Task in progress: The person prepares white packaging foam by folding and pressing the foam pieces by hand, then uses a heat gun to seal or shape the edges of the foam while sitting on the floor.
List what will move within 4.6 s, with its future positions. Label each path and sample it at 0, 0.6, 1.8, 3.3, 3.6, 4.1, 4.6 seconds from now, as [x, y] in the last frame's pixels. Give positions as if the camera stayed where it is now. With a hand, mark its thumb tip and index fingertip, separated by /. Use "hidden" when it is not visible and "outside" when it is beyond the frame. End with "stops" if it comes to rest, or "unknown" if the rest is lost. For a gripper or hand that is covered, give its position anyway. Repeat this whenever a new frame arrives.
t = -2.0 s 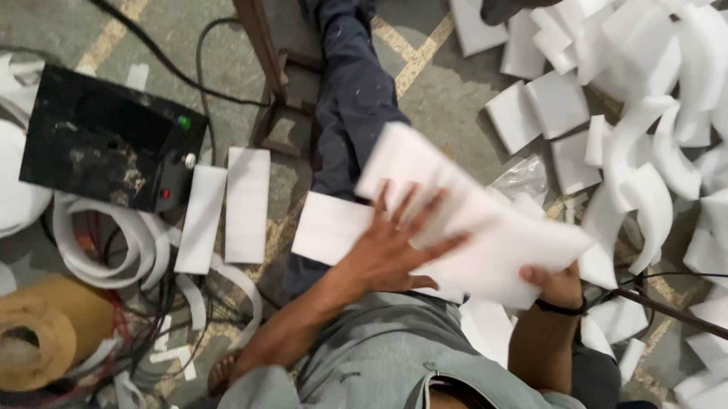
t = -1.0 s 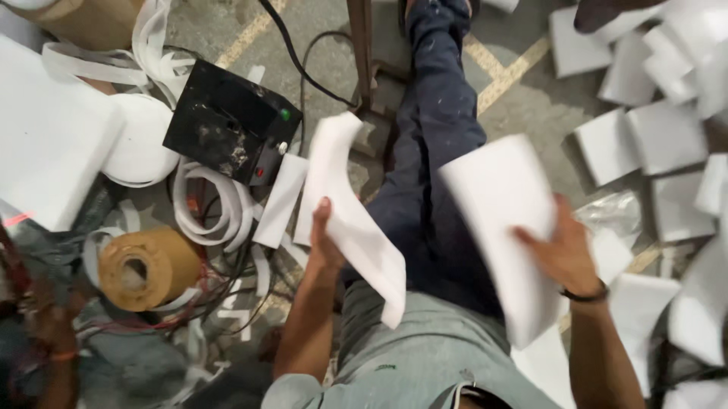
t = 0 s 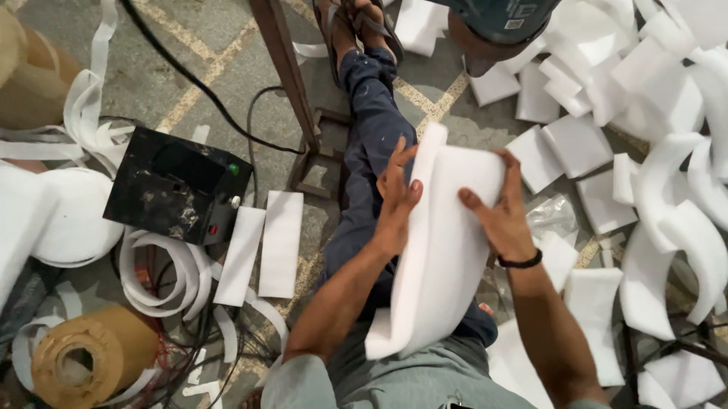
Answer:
rectangular white foam sheet: [409, 244] [418, 237] [441, 135] [458, 205] [454, 192] [428, 218] [443, 231]
curved white foam panel: [453, 244] [464, 213] [485, 132] [544, 219] [520, 196] [486, 214] [498, 223]
left hand: [424, 184]/[414, 144] [442, 181]/[417, 131] [416, 14]/outside [408, 247]/[409, 238] [414, 276]/[414, 258] [431, 148]/[414, 96] [447, 166]/[434, 120]
right hand: [457, 192]/[493, 151] [464, 158]/[500, 125] [485, 33]/outside [538, 218]/[621, 185] [538, 155]/[572, 122] [485, 154]/[475, 133] [498, 131]/[497, 93]

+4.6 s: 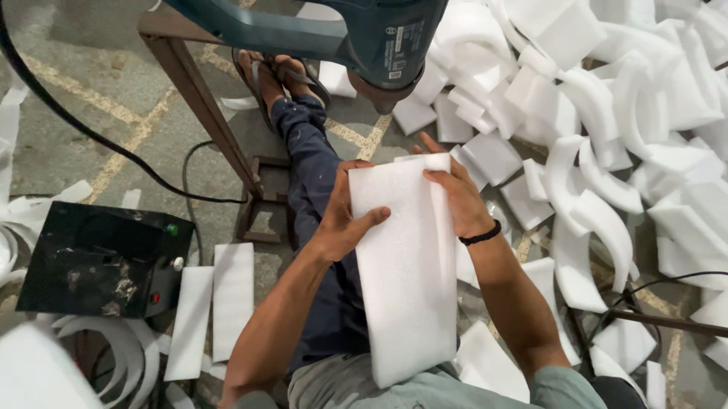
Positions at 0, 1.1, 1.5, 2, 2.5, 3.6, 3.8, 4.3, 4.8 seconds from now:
rectangular white foam sheet: [400, 270] [394, 268] [381, 266] [380, 254] [375, 198] [361, 266] [351, 242] [355, 218] [346, 134]
curved white foam panel: [446, 256] [436, 257] [426, 252] [427, 237] [425, 188] [399, 251] [391, 220] [393, 211] [396, 131]
left hand: [390, 211]/[370, 171] [387, 191]/[353, 178] [374, 189]/[340, 181] [363, 160]/[340, 155] [361, 100]/[338, 91] [340, 191]/[311, 175] [313, 172]/[287, 166] [333, 183]/[283, 148] [331, 112]/[276, 61]
right hand: [429, 172]/[422, 139] [430, 159]/[409, 158] [415, 158]/[395, 157] [406, 128]/[380, 123] [393, 70]/[376, 70] [353, 171]/[345, 154] [364, 181]/[357, 150] [386, 179]/[372, 179] [396, 70]/[367, 72]

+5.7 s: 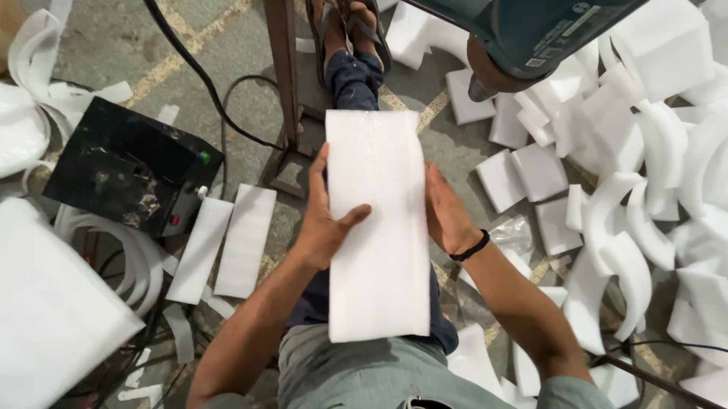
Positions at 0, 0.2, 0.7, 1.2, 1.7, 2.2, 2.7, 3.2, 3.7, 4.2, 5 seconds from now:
rectangular white foam sheet: [375, 225] [371, 229] [398, 204] [369, 215] [442, 277] [427, 265] [413, 241] [392, 247] [464, 297] [439, 336] [443, 253]
curved white foam panel: [421, 222] [420, 224] [445, 201] [489, 246] [531, 290] [447, 306] [425, 292] [373, 308] [435, 335] hidden hidden
curved white foam panel: [539, 335] [539, 335] [539, 335] [539, 335] [539, 335] [539, 335] [552, 315] [524, 327] [532, 250] [453, 306] [466, 302]
left hand: [371, 211]/[327, 148] [361, 203]/[319, 148] [385, 241]/[365, 183] [345, 231]/[344, 197] [384, 277]/[412, 229] [371, 276]/[378, 223] [340, 258]/[318, 216] [327, 208]/[335, 172] [408, 268]/[413, 225] [455, 314]/[448, 271] [410, 300]/[433, 210]
right hand: [431, 165]/[402, 160] [424, 186]/[403, 162] [427, 207]/[427, 171] [430, 236]/[411, 215] [551, 295]/[581, 317] [523, 308]/[565, 312] [520, 314]/[571, 303] [509, 307]/[542, 302] [531, 264]/[553, 243] [476, 316]/[461, 278] [534, 293]/[546, 274]

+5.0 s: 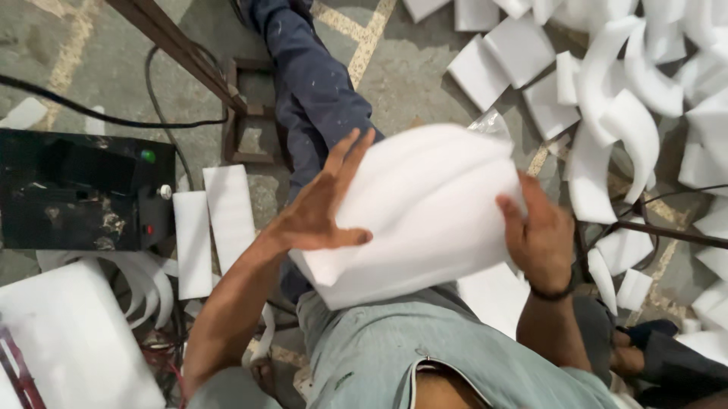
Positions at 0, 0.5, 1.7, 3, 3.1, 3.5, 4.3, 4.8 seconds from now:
rectangular white foam sheet: [392, 182] [396, 191] [339, 152] [338, 187] [339, 186] [381, 97] [360, 210] [382, 182]
curved white foam panel: hidden hidden hidden hidden hidden hidden [340, 243] [347, 214]
curved white foam panel: [427, 227] [459, 209] [393, 135] [395, 170] [394, 171] [428, 146] [419, 171] [452, 184]
left hand: [365, 241]/[366, 137] [391, 247]/[392, 185] [364, 91]/[347, 29] [362, 105]/[359, 54] [363, 109]/[362, 60] [358, 149]/[341, 91] [317, 143]/[300, 75] [369, 112]/[369, 37]
right hand: [502, 198]/[514, 172] [470, 78]/[470, 66] [389, 19]/[421, 20] [389, 54]/[417, 51] [392, 55]/[420, 54] [512, 39]/[508, 54] [508, 151]/[509, 157] [391, 90]/[366, 46]

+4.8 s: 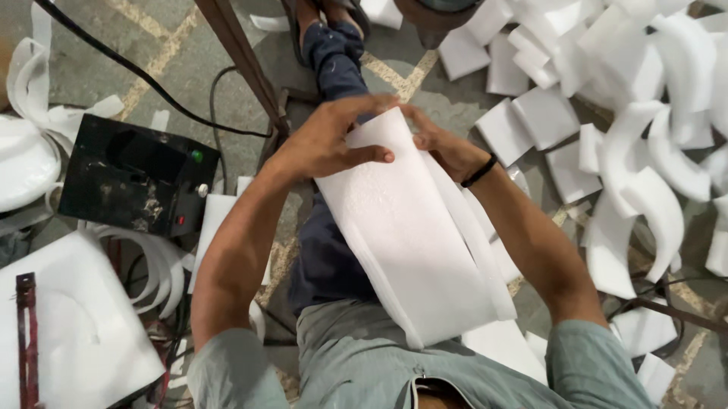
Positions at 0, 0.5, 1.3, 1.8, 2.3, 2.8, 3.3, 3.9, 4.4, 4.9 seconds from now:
rectangular white foam sheet: [400, 227] [405, 214] [401, 208] [401, 184] [404, 173] [365, 226] [357, 220] [358, 182] [375, 92] [359, 131]
curved white foam panel: [364, 256] [364, 240] [357, 240] [354, 215] [352, 194] [314, 242] [313, 240] [308, 192] [321, 104] [306, 145]
curved white foam panel: [469, 233] [462, 192] [452, 189] [459, 154] [471, 154] [414, 209] [408, 199] [407, 168] [436, 97] [412, 134]
left hand: [394, 160]/[400, 98] [379, 152]/[387, 97] [374, 155]/[382, 95] [368, 100]/[379, 59] [371, 42]/[380, 21] [357, 142]/[368, 111] [305, 130]/[294, 116] [346, 209]/[307, 158] [355, 84]/[318, 15] [342, 130]/[281, 53]
right hand: [416, 144]/[396, 107] [450, 123]/[439, 90] [424, 97]/[406, 92] [422, 53]/[392, 47] [448, 34]/[438, 23] [383, 98]/[369, 86] [384, 205]/[386, 162] [387, 168]/[393, 122] [439, 32]/[409, 27] [406, 73]/[406, 57]

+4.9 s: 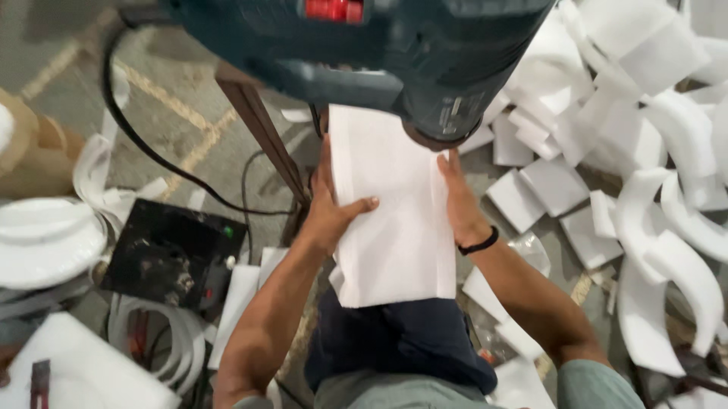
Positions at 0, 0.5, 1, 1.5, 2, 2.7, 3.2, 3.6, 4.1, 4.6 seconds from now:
rectangular white foam sheet: [392, 204] [379, 238] [362, 255] [406, 279] [390, 256] [392, 178] [410, 238] [390, 254] [404, 234] [415, 198]
curved white foam panel: [342, 216] [334, 246] [430, 195] [453, 263] [453, 240] [464, 178] [436, 235] [433, 236] [446, 213] [458, 192]
curved white foam panel: [444, 210] [429, 231] [283, 217] [365, 280] [339, 259] [331, 179] [380, 247] [355, 253] [375, 222] [379, 186]
left hand: [378, 206]/[325, 134] [374, 261]/[314, 199] [350, 298]/[297, 231] [342, 253]/[315, 191] [339, 232]/[359, 215] [329, 115]/[346, 96] [405, 234]/[355, 179] [355, 224]/[324, 192] [337, 209]/[337, 181] [407, 268]/[395, 251]
right hand: [440, 155]/[438, 135] [418, 207]/[414, 183] [446, 240]/[412, 238] [456, 239]/[438, 222] [460, 222]/[439, 212] [501, 96]/[444, 86] [464, 177]/[408, 180] [480, 213]/[425, 219] [443, 292]/[442, 285] [434, 272]/[445, 258]

